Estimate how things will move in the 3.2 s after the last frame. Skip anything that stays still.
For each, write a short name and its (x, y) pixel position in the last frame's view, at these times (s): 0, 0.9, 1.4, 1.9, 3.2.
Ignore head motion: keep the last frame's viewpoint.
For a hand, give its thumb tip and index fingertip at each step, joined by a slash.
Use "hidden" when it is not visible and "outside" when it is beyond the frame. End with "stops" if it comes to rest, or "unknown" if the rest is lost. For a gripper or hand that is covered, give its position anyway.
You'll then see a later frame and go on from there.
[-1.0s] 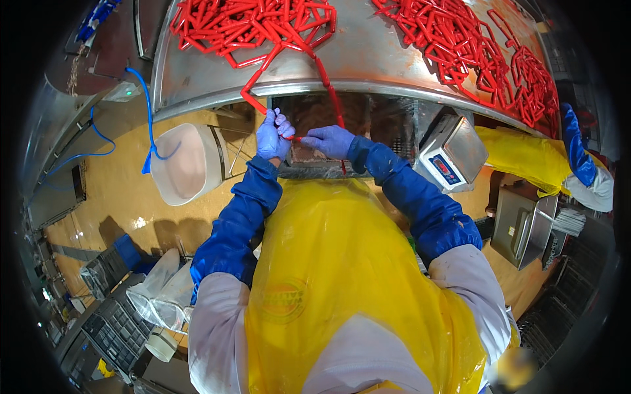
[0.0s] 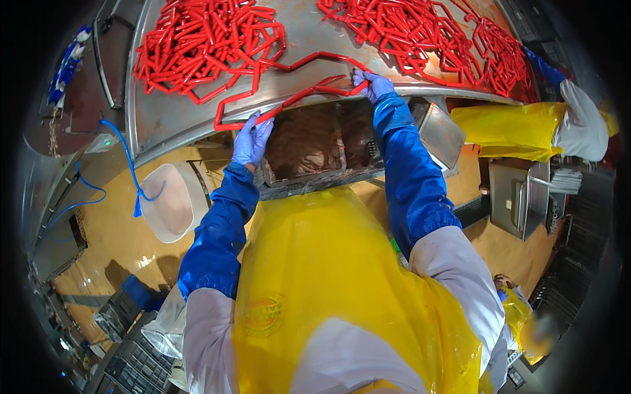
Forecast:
string of red sausage links: (314, 90) (300, 101) (276, 119) (179, 48) hidden
left hand: (254, 116)/(261, 111) (244, 119)/(252, 115) (244, 114)/(253, 112) (252, 71)/(246, 65) (321, 24)/(310, 3)
right hand: (365, 70)/(358, 69) (348, 77)/(355, 65) (284, 125)/(291, 118) unknown

